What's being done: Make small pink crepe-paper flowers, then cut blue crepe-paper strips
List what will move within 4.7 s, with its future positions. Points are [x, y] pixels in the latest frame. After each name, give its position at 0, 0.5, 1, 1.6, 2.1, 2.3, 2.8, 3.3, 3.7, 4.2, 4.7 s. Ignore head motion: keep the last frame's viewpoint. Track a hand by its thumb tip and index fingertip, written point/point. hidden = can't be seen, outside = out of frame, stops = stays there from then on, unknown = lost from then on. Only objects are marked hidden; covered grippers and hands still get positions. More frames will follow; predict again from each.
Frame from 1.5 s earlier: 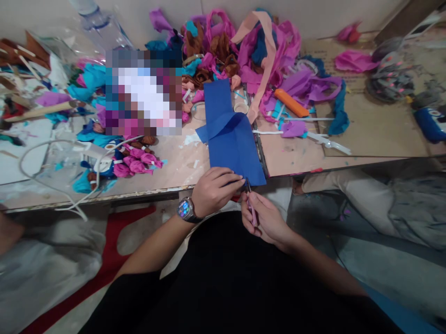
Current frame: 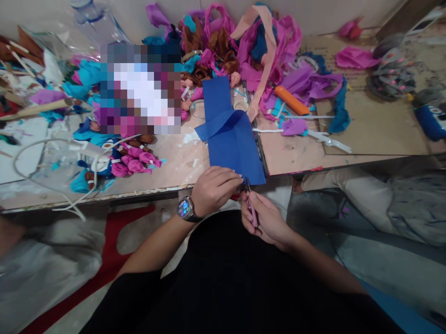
left hand: [236, 186]/[244, 182] [236, 186]/[244, 183] [236, 187]/[244, 184] [238, 189]/[244, 186] [238, 190]/[245, 186] [238, 190]/[245, 187] [237, 192]/[246, 190] [237, 193]/[248, 191] [236, 193]/[247, 190] [234, 190]/[244, 185] [234, 190]/[246, 185]
right hand: [248, 190]/[242, 199] [248, 190]/[242, 199] [248, 190]/[242, 198] [250, 188]/[243, 198] [249, 187]/[243, 198] [250, 187]/[243, 197] [251, 183]/[248, 205] [249, 183]/[247, 204] [248, 183]/[245, 200] [251, 182]/[246, 201] [252, 184]/[243, 200]

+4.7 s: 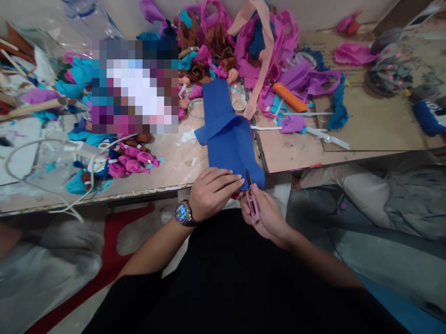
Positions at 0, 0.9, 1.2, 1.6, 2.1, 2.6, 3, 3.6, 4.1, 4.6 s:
left hand: [234, 189]/[246, 183] [235, 193]/[245, 187] [236, 193]/[246, 187] [235, 194]/[246, 187] [234, 194]/[246, 188] [235, 196]/[248, 191] [235, 197]/[249, 192] [236, 199]/[248, 194] stops
right hand: [251, 182]/[243, 198] [250, 179]/[248, 190] stops

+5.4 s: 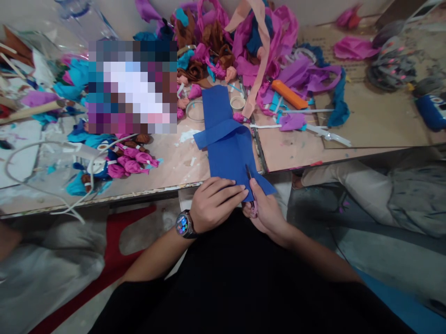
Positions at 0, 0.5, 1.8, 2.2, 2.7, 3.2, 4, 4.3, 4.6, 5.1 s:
left hand: [236, 200]/[248, 194] [237, 202]/[249, 196] [221, 196]/[236, 185] [224, 201]/[238, 189] [223, 202]/[236, 189] [231, 211]/[239, 189] [230, 198]/[246, 188] [235, 204]/[246, 186] [235, 207]/[247, 189] [235, 205]/[249, 190]
right hand: [250, 177]/[250, 191] [251, 176]/[252, 192] [251, 175]/[252, 189] [252, 175]/[246, 176] [250, 175]/[243, 175] [248, 175]/[242, 179] [250, 174]/[242, 172] [250, 177]/[243, 182] [251, 175]/[243, 171] [250, 174]/[243, 171]

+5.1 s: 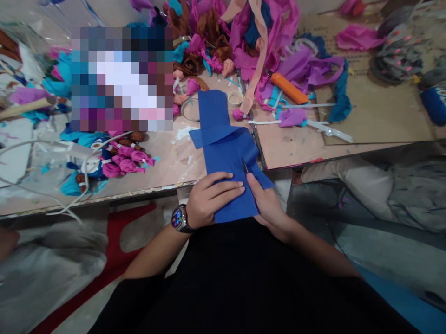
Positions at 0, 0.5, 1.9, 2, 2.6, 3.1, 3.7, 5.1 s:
pink-handled scissors: [249, 181] [248, 181] [248, 181] [248, 181] [249, 182] [252, 194] [259, 227] [249, 186]
left hand: [233, 204]/[247, 189] [232, 203]/[246, 190] [235, 210]/[245, 189] [235, 211]/[245, 189] [234, 218]/[245, 192] [224, 197]/[239, 182] [225, 192]/[238, 176] [228, 201]/[240, 185]
right hand: [248, 172]/[241, 169] [247, 173]/[242, 168] [248, 174]/[243, 170] [248, 174]/[243, 170] [248, 174]/[242, 171] [256, 185]/[247, 196] [262, 231]/[247, 228] [249, 182]/[247, 195]

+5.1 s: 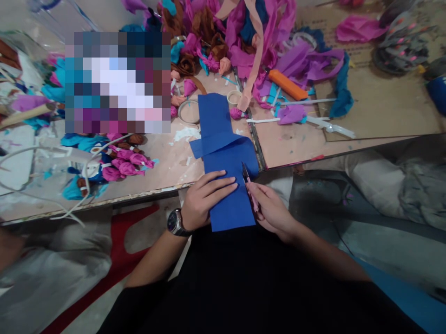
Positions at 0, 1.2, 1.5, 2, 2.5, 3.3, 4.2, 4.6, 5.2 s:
blue crepe-paper sheet: [224, 161] [223, 163] [223, 163] [223, 163] [223, 163] [224, 164] [224, 165] [225, 169] [226, 171]
left hand: [227, 202]/[239, 185] [227, 203]/[239, 186] [227, 203]/[240, 185] [226, 202]/[239, 185] [228, 204]/[239, 187] [229, 207]/[240, 189] [229, 208]/[240, 191] [229, 212]/[242, 195] [229, 213]/[242, 197]
right hand: [248, 182]/[246, 195] [248, 184]/[249, 200] [247, 183]/[246, 197] [246, 184]/[245, 196] [246, 183]/[245, 196] [245, 178]/[245, 192] [245, 174]/[244, 189] stops

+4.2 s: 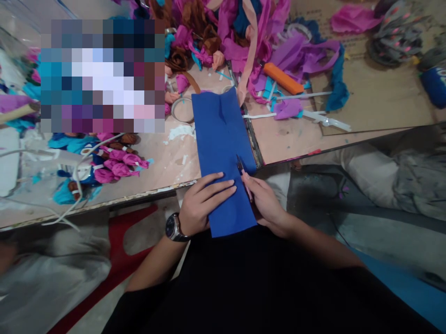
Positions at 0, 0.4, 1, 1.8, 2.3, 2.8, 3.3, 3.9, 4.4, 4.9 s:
blue crepe-paper sheet: [221, 162] [221, 167] [222, 168] [222, 176] [221, 175] [224, 183] [226, 188] [226, 187] [223, 182] [223, 184]
left hand: [227, 206]/[238, 189] [227, 210]/[239, 193] [227, 212]/[239, 195] [228, 221]/[240, 203] [223, 213]/[234, 194] [224, 205]/[235, 190] [229, 213]/[239, 196] [228, 206]/[238, 190] [226, 203]/[235, 187] [225, 202]/[234, 187]
right hand: [242, 171]/[241, 187] [241, 170]/[247, 190] [240, 172]/[245, 190] [240, 171]/[245, 189] [238, 170]/[240, 186] [240, 171]/[247, 190] [239, 173]/[241, 187] [241, 171]/[247, 190] [240, 175]/[248, 194] [239, 174]/[240, 189]

